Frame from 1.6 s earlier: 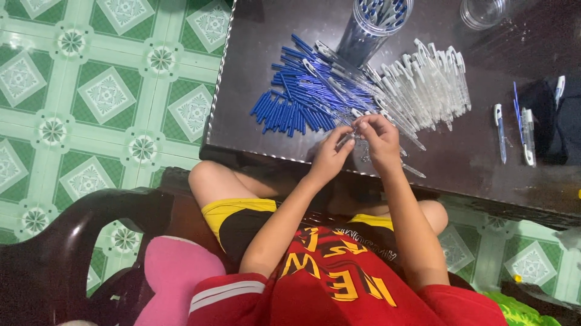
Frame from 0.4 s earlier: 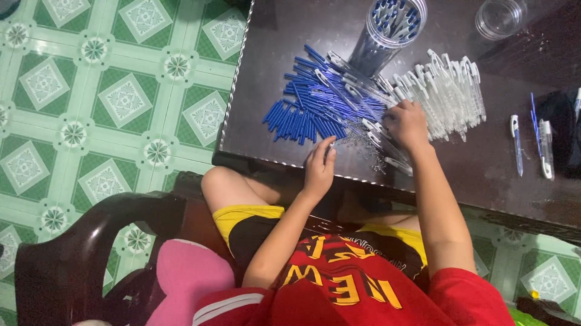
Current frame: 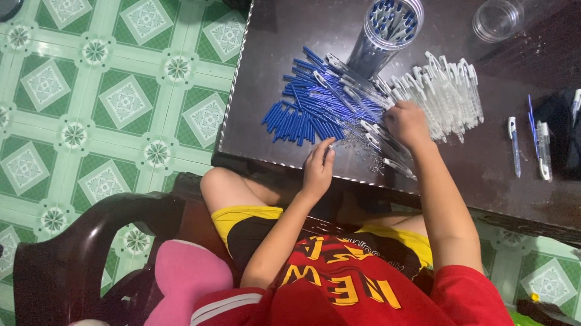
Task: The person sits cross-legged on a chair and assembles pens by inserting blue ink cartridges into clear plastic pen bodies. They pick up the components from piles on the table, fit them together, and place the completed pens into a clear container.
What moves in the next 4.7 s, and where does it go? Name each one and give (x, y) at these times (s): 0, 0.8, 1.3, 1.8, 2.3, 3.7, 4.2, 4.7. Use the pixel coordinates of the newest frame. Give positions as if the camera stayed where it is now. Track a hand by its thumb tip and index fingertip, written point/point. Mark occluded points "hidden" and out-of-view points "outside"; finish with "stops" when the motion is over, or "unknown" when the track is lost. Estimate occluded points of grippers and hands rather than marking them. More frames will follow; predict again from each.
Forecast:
clear pen barrel with white clip: (327, 152) (327, 153) (324, 151) (329, 156) (333, 159) (338, 167) (292, 180) (302, 185)
thin blue ink refill: hidden hidden hidden (357, 125) (362, 130) hidden hidden (319, 141)
left hand: (332, 150)/(334, 137) (332, 150)/(334, 138) (328, 151)/(328, 137) (336, 152)/(338, 140) (339, 159)/(343, 149) (345, 165)/(345, 152) (295, 157)/(298, 150) (312, 157)/(322, 153)
right hand: (387, 119)/(388, 117) (356, 120)/(362, 117) (359, 114)/(363, 113) (355, 122)/(357, 121) (354, 133)/(358, 132) (362, 145)/(361, 136) (332, 142)/(339, 136) (329, 141)/(334, 138)

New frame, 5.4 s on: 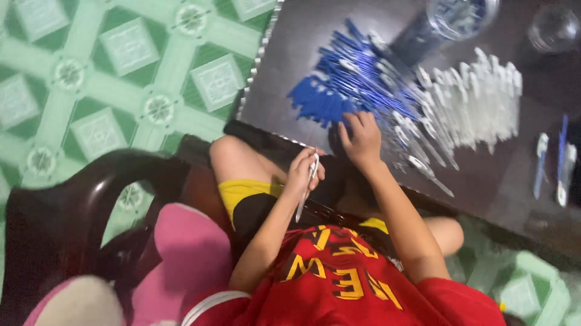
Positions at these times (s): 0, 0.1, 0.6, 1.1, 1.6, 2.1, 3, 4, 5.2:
clear pen barrel with white clip: (307, 186) (301, 189) (223, 209) (196, 246) (222, 210) (336, 149) (350, 148) (349, 162) (324, 146)
thin blue ink refill: (215, 169) (198, 176) (198, 176) (196, 192) (271, 160) (376, 115) (403, 121) (408, 125) (325, 132)
left hand: (314, 155)/(322, 149) (305, 159)/(313, 153) (209, 186)/(215, 175) (170, 228)/(174, 215) (200, 184)/(216, 176) (350, 113)/(363, 116) (361, 116)/(373, 118) (374, 133)/(383, 135) (326, 130)/(332, 135)
right hand: (339, 124)/(341, 117) (326, 125)/(325, 118) (204, 147)/(203, 146) (202, 182)/(205, 182) (236, 166)/(232, 156) (372, 130)/(373, 114) (426, 125)/(420, 120) (438, 111)/(422, 116) (350, 117)/(354, 113)

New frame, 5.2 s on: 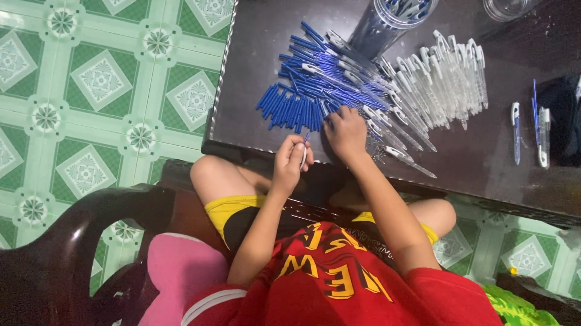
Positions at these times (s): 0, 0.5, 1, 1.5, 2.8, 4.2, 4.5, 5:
clear pen barrel with white clip: (302, 159) (301, 152) hidden hidden (336, 157) (355, 154) (356, 156) (356, 160)
thin blue ink refill: (306, 140) (319, 145) (333, 150) (340, 151) hidden hidden hidden hidden
short blue plastic tube: hidden (345, 136) (353, 144) (360, 144) (370, 122) (386, 114) (386, 116) (387, 119)
left hand: (302, 144)/(309, 146) (313, 142)/(318, 145) (328, 151)/(334, 151) (332, 153)/(339, 153) (356, 128)/(365, 125) (377, 133)/(377, 118) (378, 135)/(378, 120) (381, 140)/(379, 124)
right hand: (327, 123)/(331, 119) (356, 140)/(355, 135) (372, 144)/(370, 141) (376, 142)/(374, 142) (382, 110)/(376, 103) (388, 114)/(388, 108) (387, 119)/(388, 111) (388, 119)/(390, 113)

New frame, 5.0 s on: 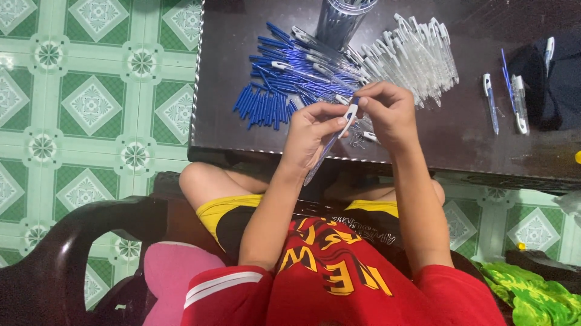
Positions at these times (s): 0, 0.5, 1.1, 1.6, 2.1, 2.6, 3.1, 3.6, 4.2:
clear pen barrel with white clip: (331, 144) (334, 150) (339, 157) (339, 163) (336, 169) (336, 152) hidden hidden hidden
short blue plastic tube: (355, 101) (362, 104) (367, 113) (370, 120) (369, 126) (366, 108) hidden hidden hidden
left hand: (351, 121)/(347, 106) (351, 124)/(353, 110) (357, 136)/(360, 120) (355, 139)/(359, 124) (352, 146)/(356, 129) (354, 130)/(352, 117) (293, 113)/(292, 109) (307, 122)/(293, 127) (331, 135)/(322, 133)
right hand: (356, 101)/(358, 95) (364, 100)/(364, 93) (370, 110)/(374, 105) (372, 117)/(375, 113) (372, 126)/(370, 120) (356, 122)/(354, 108) unknown

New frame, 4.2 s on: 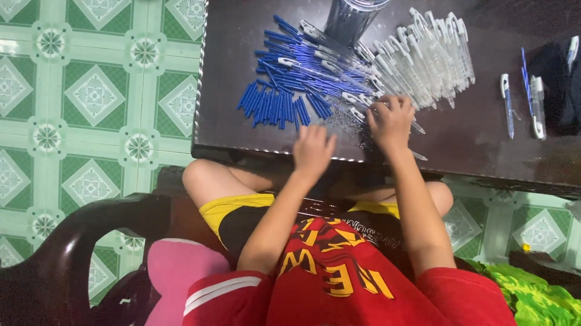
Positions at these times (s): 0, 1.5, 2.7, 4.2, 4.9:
clear pen barrel with white clip: hidden (404, 135) (404, 133) (385, 152) (391, 139)
left hand: (336, 136)/(327, 135) (355, 122)/(354, 121) (364, 101)/(366, 103) (344, 131)/(343, 126) (364, 131)/(359, 125)
right hand: (371, 111)/(373, 109) (399, 142)/(404, 141) (402, 135)/(400, 131) (370, 145)/(372, 139) (375, 130)/(377, 125)

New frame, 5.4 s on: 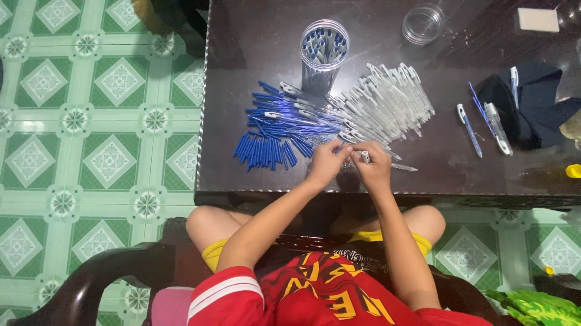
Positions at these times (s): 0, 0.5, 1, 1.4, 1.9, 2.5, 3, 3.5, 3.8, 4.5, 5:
clear pen barrel with white clip: (367, 161) (360, 162) (360, 161) (356, 161) (348, 158) (344, 157) (340, 161) (342, 161) (343, 161) (341, 157) (340, 155)
left hand: (350, 148)/(350, 150) (350, 148)/(355, 148) (350, 154)/(353, 152) (349, 153)/(350, 150) (342, 154)/(347, 148) (324, 155)/(330, 153) (315, 153)/(320, 150) (315, 156)/(320, 149) (313, 153)/(320, 147) (331, 157)/(341, 143) (323, 137)/(324, 138)
right hand: (350, 151)/(350, 147) (346, 151)/(349, 159) (348, 152)/(348, 153) (346, 153)/(348, 158) (338, 151)/(342, 155) (332, 157)/(331, 151) (333, 163)/(329, 156) (335, 163)/(332, 158) (335, 162)/(333, 158) (331, 158)/(325, 155) (332, 156)/(337, 147)

